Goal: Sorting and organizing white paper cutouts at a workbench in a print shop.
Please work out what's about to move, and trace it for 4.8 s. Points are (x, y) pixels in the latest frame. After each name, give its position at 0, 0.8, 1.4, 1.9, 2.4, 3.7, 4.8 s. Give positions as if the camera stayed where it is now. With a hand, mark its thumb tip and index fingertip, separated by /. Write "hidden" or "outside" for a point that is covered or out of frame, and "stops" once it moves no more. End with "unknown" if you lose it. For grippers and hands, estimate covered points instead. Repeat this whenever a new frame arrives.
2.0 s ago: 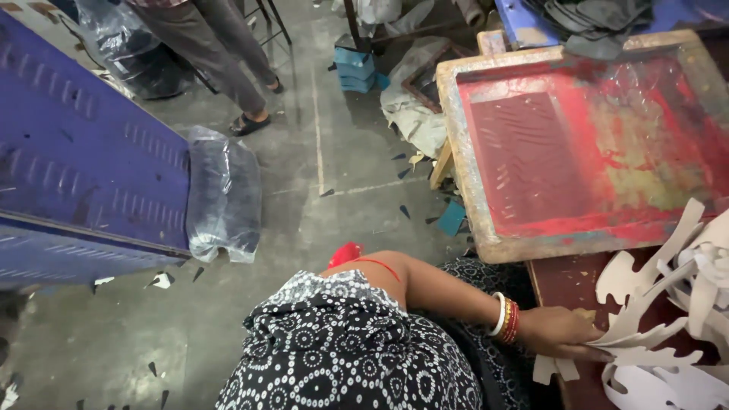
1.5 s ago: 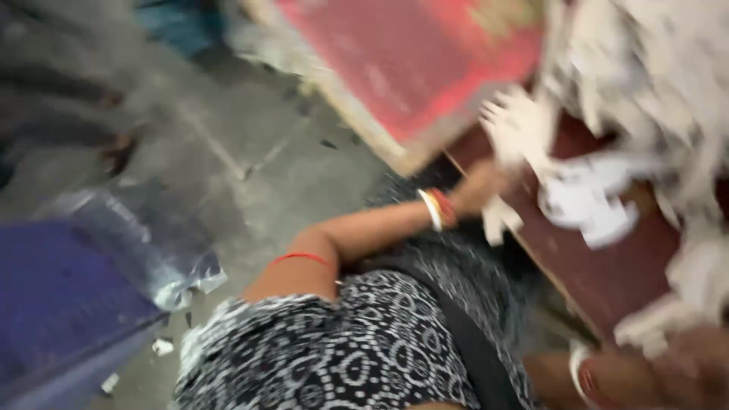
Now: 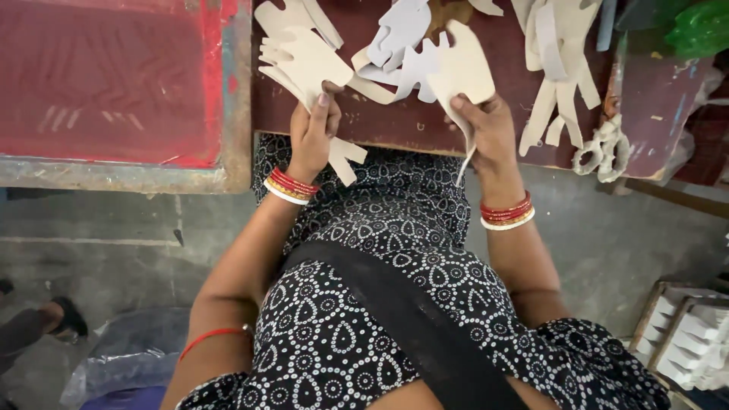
stack of cream paper cutouts: (308, 66) (282, 71) (307, 54) (303, 49) (303, 59) (298, 48) (288, 52)
cream paper cutout with tail: (462, 71) (289, 62) hidden hidden hidden hidden hidden
white paper cutout with tail: (419, 71) (419, 71) (446, 61) hidden hidden hidden hidden
white paper cutout with tail: (401, 27) (401, 27) (401, 27) (401, 27) (395, 23) (400, 15) (303, 40)
left hand: (321, 96)/(339, 92) (292, 95)/(318, 104) (308, 87)/(329, 100) (306, 82)/(326, 89) (304, 86)/(325, 94) (309, 78)/(323, 90) (312, 75)/(324, 65)
right hand: (456, 100)/(456, 92) (361, 155)/(361, 147) (460, 100)/(462, 83) (592, 26)/(618, 11) (437, 3)/outside (417, 53)/(406, 41) (350, 108)/(353, 91)

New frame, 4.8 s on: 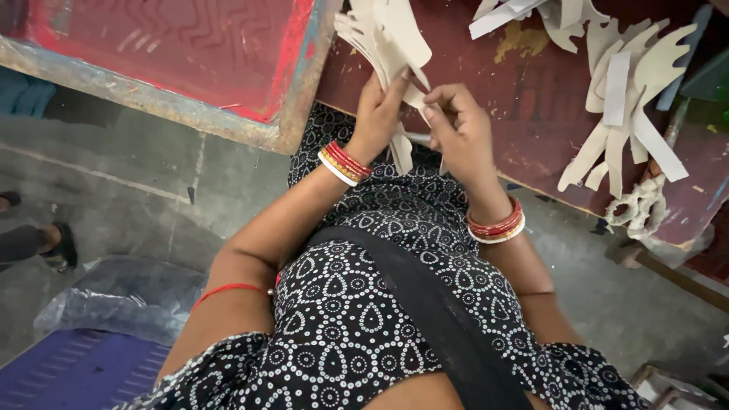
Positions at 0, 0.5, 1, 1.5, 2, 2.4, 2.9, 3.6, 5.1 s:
stack of cream paper cutouts: (387, 43) (400, 53) (395, 86) (361, 56) (345, 43) (378, 50) (379, 54) (380, 48) (372, 30)
cream paper cutout with tail: hidden hidden (379, 10) outside (567, 92) (471, 39) (457, 31) (461, 37) hidden
left hand: (401, 71)/(413, 65) (412, 77)/(418, 88) (396, 114)/(397, 124) (368, 81)/(370, 102) (357, 57)/(358, 72) (388, 65)/(395, 88) (388, 71)/(393, 87) (389, 69)/(396, 89) (370, 58)/(376, 78)
right hand: (428, 111)/(435, 96) (426, 102)/(450, 91) (413, 91)/(414, 98) (387, 19)/outside (574, 105)/(618, 78) (499, 52)/(509, 29) (469, 64)/(469, 48) (524, 42)/(530, 36) (598, 35)/(613, 21)

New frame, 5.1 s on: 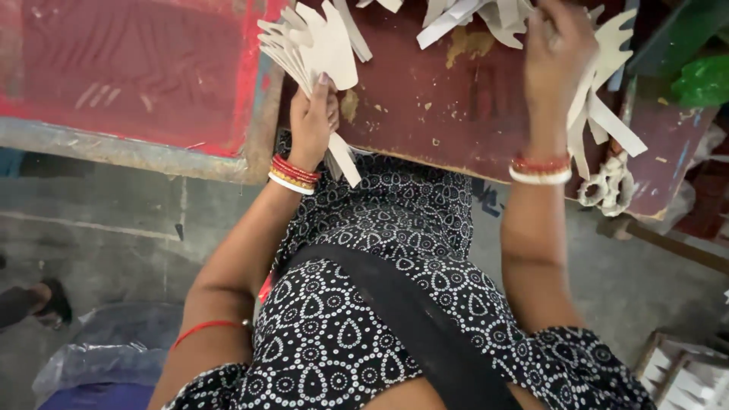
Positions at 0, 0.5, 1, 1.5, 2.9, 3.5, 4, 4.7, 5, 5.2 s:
stack of cream paper cutouts: (317, 51) (316, 55) (314, 59) (316, 59) (327, 58) stops
cream paper cutout with tail: hidden (436, 85) (436, 82) (435, 80) (441, 81) (463, 85) (461, 88) (552, 49) (545, 37) (545, 37)
left hand: (320, 77)/(330, 96) (326, 81)/(332, 96) (323, 78)/(330, 95) (325, 80)/(333, 92) (329, 82)/(343, 99) (333, 83)/(345, 99) stops
right hand: (534, 22)/(544, 8) (460, 102)/(462, 102) (407, 103)/(395, 85) (362, 113)/(372, 104) (481, 96)/(485, 86) (498, 100)/(505, 94) (486, 101)/(496, 92) (574, 80)/(590, 75) (487, 49)/(498, 52) (437, 43)/(449, 37)

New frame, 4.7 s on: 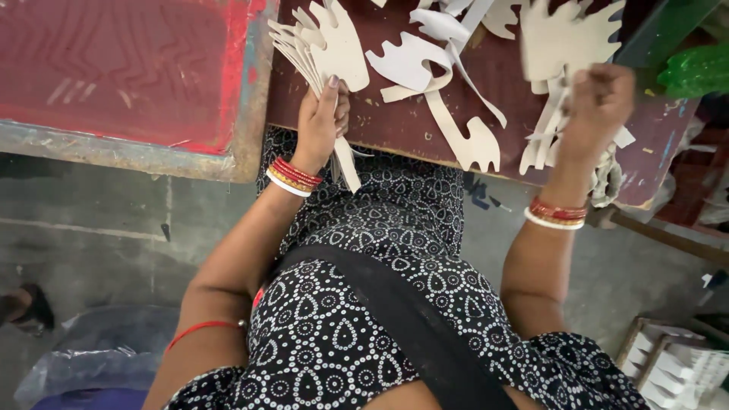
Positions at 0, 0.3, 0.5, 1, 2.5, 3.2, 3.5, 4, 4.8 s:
stack of cream paper cutouts: (328, 52) (326, 53) (328, 57) (327, 57) (322, 68) (329, 54) stops
white paper cutout with tail: (408, 63) (408, 63) (408, 63) (408, 63) (408, 63) (408, 63) (408, 63) (393, 58) (329, 60)
white paper cutout with tail: (442, 25) (442, 25) (429, 18) (405, 61) (358, 80) (546, 30) stops
left hand: (332, 80)/(343, 95) (333, 81)/(342, 96) (332, 82)/(342, 96) (332, 83)/(343, 97) (343, 91)/(345, 103) (334, 82)/(347, 91) (324, 81)/(339, 92) (330, 84)/(345, 94) (324, 89)/(344, 88)
right hand: (573, 75)/(589, 69) (487, 43)/(497, 46) (436, 36)/(448, 31) (405, 115)/(391, 88) (377, 92)/(374, 95) (603, 48)/(615, 31) (488, 57)/(489, 46) (419, 51)/(424, 38) (324, 120)/(321, 109)

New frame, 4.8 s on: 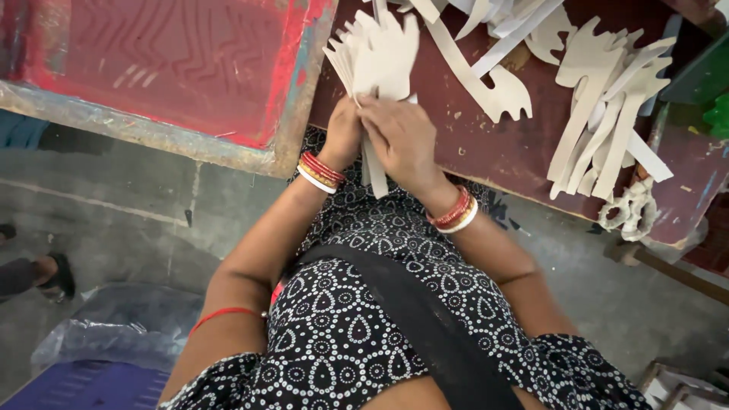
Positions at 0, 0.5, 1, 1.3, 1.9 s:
cream paper cutout with tail: (507, 95) (507, 95) (495, 87) (594, 123) (635, 74)
right hand: (366, 121)/(365, 110) (384, 129)/(384, 119) (442, 116)/(446, 84) (562, 105)/(566, 86) (635, 147)/(610, 115)

